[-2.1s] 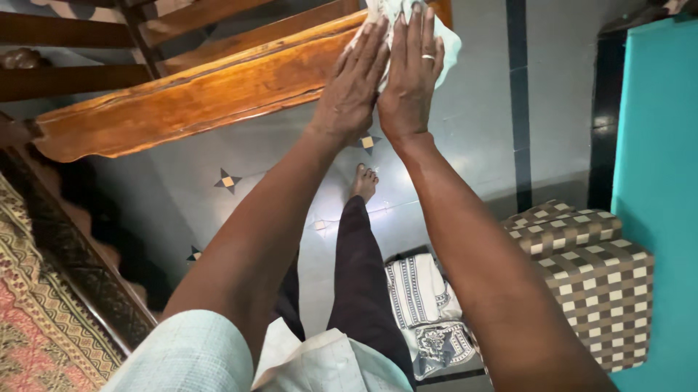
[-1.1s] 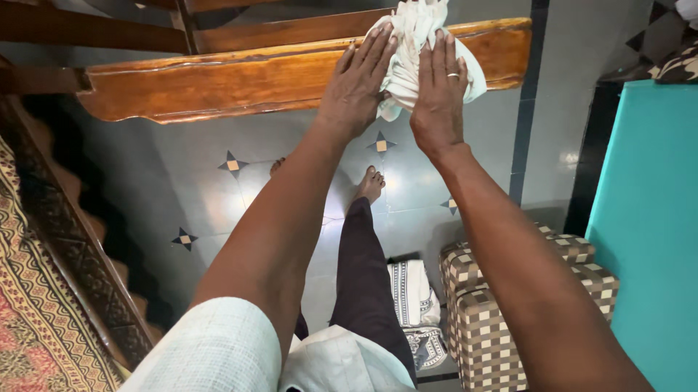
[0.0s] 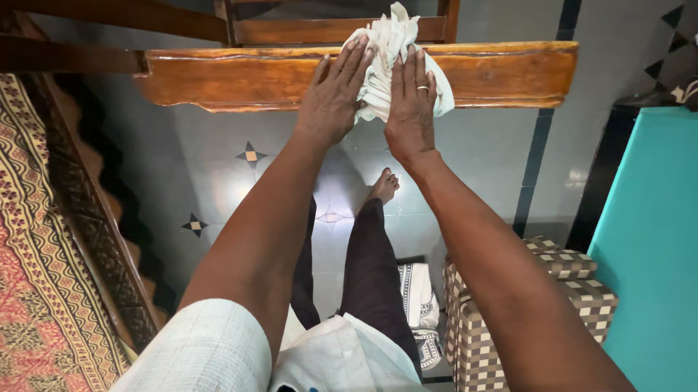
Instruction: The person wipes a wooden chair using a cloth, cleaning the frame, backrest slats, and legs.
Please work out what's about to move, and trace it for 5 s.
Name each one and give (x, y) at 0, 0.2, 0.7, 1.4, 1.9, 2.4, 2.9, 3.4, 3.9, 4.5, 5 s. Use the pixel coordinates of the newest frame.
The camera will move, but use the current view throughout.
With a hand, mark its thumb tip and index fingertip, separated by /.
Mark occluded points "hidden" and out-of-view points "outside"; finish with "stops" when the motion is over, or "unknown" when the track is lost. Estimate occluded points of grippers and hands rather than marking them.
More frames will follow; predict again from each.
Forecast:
white cloth: (393, 65) (382, 64) (360, 64) (311, 60) (271, 58) (226, 50) (198, 50) (182, 45) (223, 54) (275, 66) (311, 73)
left hand: (365, 104)/(368, 50) (357, 104)/(359, 49) (336, 104)/(335, 49) (293, 101)/(283, 45) (256, 98)/(239, 42) (219, 89)/(195, 31) (186, 77)/(172, 31) (173, 81)/(156, 28) (215, 106)/(192, 34) (261, 111)/(247, 47) (295, 108)/(286, 51)
right hand: (397, 104)/(400, 58) (390, 104)/(390, 58) (370, 102)/(368, 57) (327, 101)/(320, 53) (293, 96)/(280, 48) (256, 85)/(238, 39) (221, 85)/(200, 40) (203, 77)/(176, 34) (240, 81)/(218, 36) (291, 93)/(273, 48) (326, 97)/(313, 55)

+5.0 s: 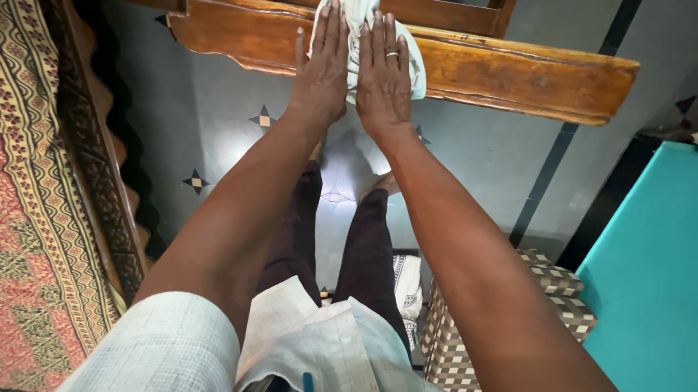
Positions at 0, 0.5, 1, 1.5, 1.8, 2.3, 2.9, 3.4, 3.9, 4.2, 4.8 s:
white cloth: (361, 46) (388, 53) (425, 60) (466, 63) (478, 65) (498, 66) (517, 72) (523, 72) (524, 72) (528, 72) (530, 65)
left hand: (334, 81)/(340, 16) (359, 90)/(369, 24) (393, 96)/(409, 30) (426, 93)/(452, 31) (442, 92)/(466, 32) (458, 97)/(488, 33) (476, 98)/(510, 39) (488, 95)/(519, 38) (496, 91)/(523, 39) (501, 89)/(529, 39) (496, 92)/(528, 39)
right hand: (370, 76)/(369, 26) (398, 81)/(397, 29) (431, 85)/(437, 37) (463, 87)/(480, 36) (477, 88)/(495, 35) (499, 86)/(515, 37) (514, 91)/(541, 44) (525, 93)/(549, 42) (521, 87)/(553, 42) (528, 85)/(562, 41) (517, 77)/(558, 43)

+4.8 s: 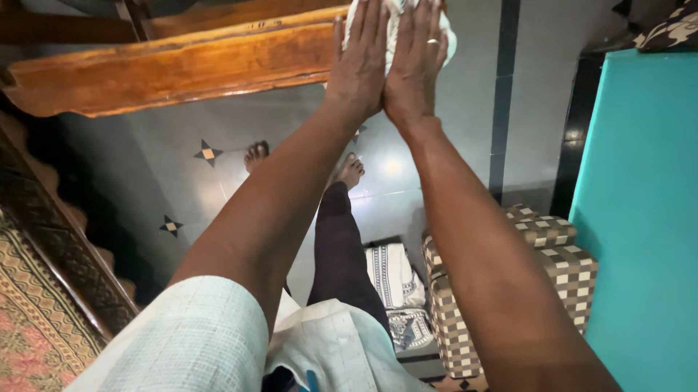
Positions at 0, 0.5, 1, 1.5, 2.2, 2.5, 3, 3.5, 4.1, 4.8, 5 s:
white cloth: (395, 33) (410, 22) (453, 6) (443, 11) outside (428, 55) (405, 55) (356, 59) (302, 81) (275, 78) (275, 79)
left hand: (377, 70)/(381, 7) (392, 70)/(395, 4) (446, 57)/outside (460, 53)/outside (467, 37)/outside outside (386, 8)/(380, 13) (337, 17)/(333, 21) (276, 46)/(270, 47) (252, 52)/(244, 51) (247, 53)/(241, 53)
right hand: (390, 49)/(408, 3) (397, 56)/(426, 1) (447, 39)/outside (464, 29)/(449, 15) outside outside outside/(424, 4) (348, 1)/(360, 6) (286, 20)/(302, 28) (264, 24)/(284, 37) (286, 23)/(306, 41)

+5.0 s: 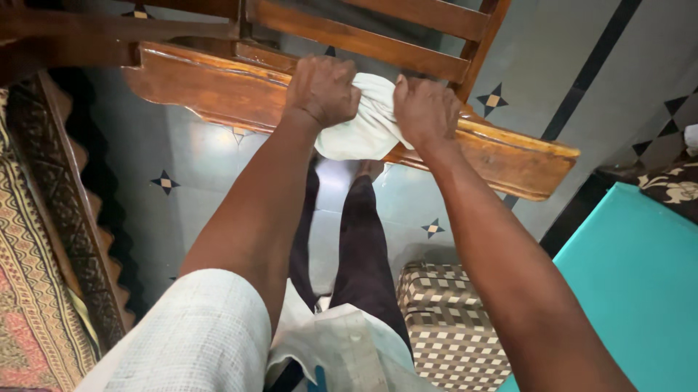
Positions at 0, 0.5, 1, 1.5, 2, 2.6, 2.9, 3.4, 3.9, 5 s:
white cloth: (365, 118) (313, 84) (192, 65) (337, 84) (191, 58) (412, 96) (295, 68) (289, 69) (451, 120) (448, 116)
left hand: (352, 86)/(345, 83) (301, 50)/(298, 42) (179, 27)/(184, 23) (310, 56)/(315, 44) (175, 22)/(180, 17) (389, 75)/(402, 55) (277, 38)/(271, 25) (280, 36)/(271, 30) (430, 92)/(439, 78) (421, 85)/(428, 71)
right hand: (401, 79)/(406, 96) (349, 37)/(373, 56) (194, 22)/(215, 37) (370, 46)/(378, 58) (208, 28)/(216, 27) (466, 78)/(465, 82) (333, 46)/(338, 34) (326, 50)/(328, 39) (508, 103)/(505, 109) (493, 103)/(491, 103)

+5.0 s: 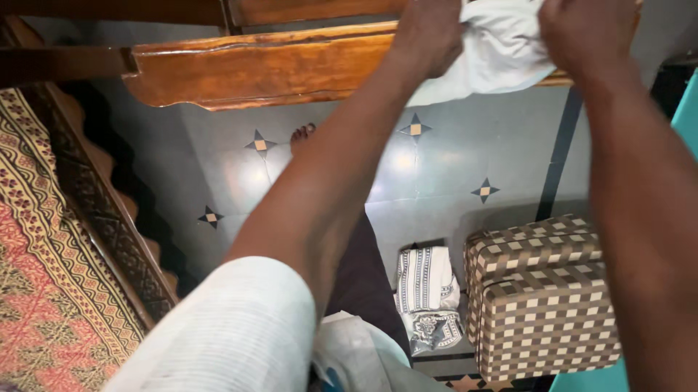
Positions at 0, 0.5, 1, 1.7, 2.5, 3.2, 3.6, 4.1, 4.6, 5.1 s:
white cloth: (493, 50) (297, 78) (173, 97) (239, 76) (408, 75) (529, 70) (543, 62) (543, 65) (502, 68) (363, 93)
left hand: (448, 27)/(451, 9) (269, 50)/(268, 44) (148, 72)/(146, 70) (228, 38)/(232, 26) (417, 23)/(417, 20) (557, 13)/(553, 9) (572, 9)/(566, 11) (572, 10)/(567, 7) (512, 15)/(515, 7) (359, 70)/(365, 63)
right hand: (548, 9)/(544, 12) (338, 48)/(343, 40) (175, 68)/(179, 63) (242, 38)/(252, 30) (441, 28)/(448, 17) (610, 7)/(601, 19) outside/(618, 8) outside/(596, 10) (561, 6)/(559, 11) (384, 62)/(392, 54)

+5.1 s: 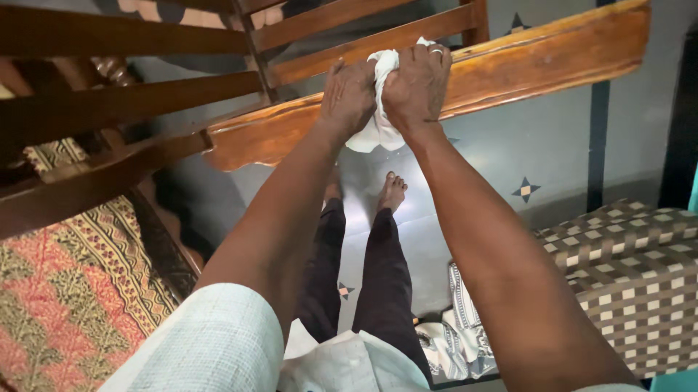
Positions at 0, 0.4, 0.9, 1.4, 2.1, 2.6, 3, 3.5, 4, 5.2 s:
white cloth: (382, 100) (293, 137) (256, 141) (245, 120) (333, 109) (476, 89) (499, 71) (378, 123) (289, 188) (71, 174)
left hand: (374, 81)/(379, 74) (275, 113)/(284, 108) (244, 135)/(244, 137) (245, 164)/(241, 135) (350, 160)/(339, 130) (525, 86)/(534, 63) unknown
right hand: (395, 70)/(402, 61) (294, 100)/(306, 98) (245, 122)/(243, 120) (279, 166)/(251, 138) (349, 148)/(346, 145) (551, 84)/(550, 82) (579, 80)/(579, 79) (379, 159)/(382, 133) (297, 173)/(290, 172) (64, 172)/(97, 161)

